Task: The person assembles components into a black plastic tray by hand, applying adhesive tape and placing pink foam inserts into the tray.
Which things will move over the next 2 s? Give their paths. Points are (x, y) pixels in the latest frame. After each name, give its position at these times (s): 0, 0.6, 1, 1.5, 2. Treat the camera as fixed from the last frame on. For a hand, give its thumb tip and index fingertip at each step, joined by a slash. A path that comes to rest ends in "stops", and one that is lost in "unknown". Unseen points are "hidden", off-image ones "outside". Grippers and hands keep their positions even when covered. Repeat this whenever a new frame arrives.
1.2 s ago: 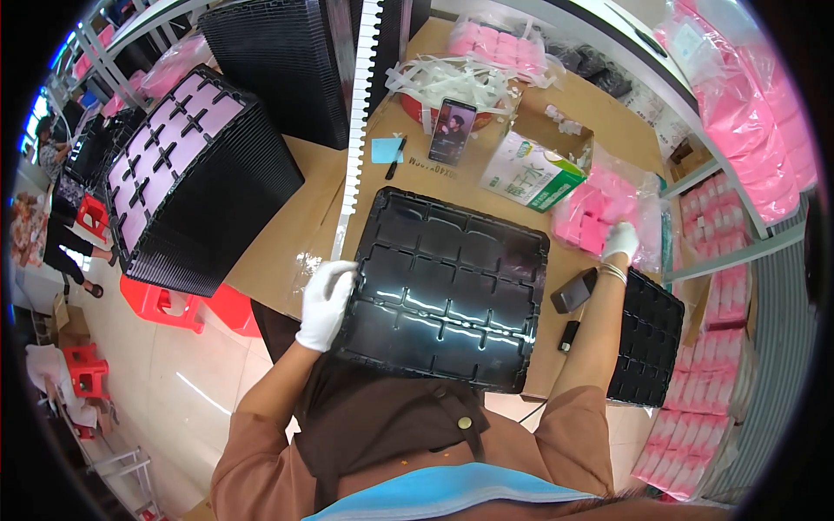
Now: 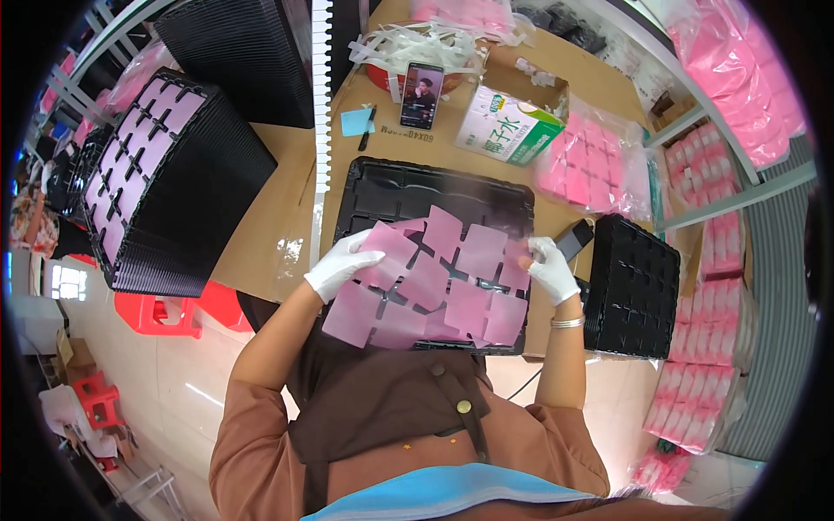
pink foam sheet with cross-shaped cutouts: (433, 280) (411, 276) (379, 267) (426, 250) (430, 251)
left hand: (383, 255)/(390, 237) (360, 298)/(382, 250) (284, 323)/(322, 251) (353, 266)/(355, 227) (360, 247)/(346, 216)
right hand: (520, 266)/(528, 250) (484, 278)/(481, 242) (479, 292)/(471, 272) (545, 217)/(538, 204) (535, 223)/(527, 224)

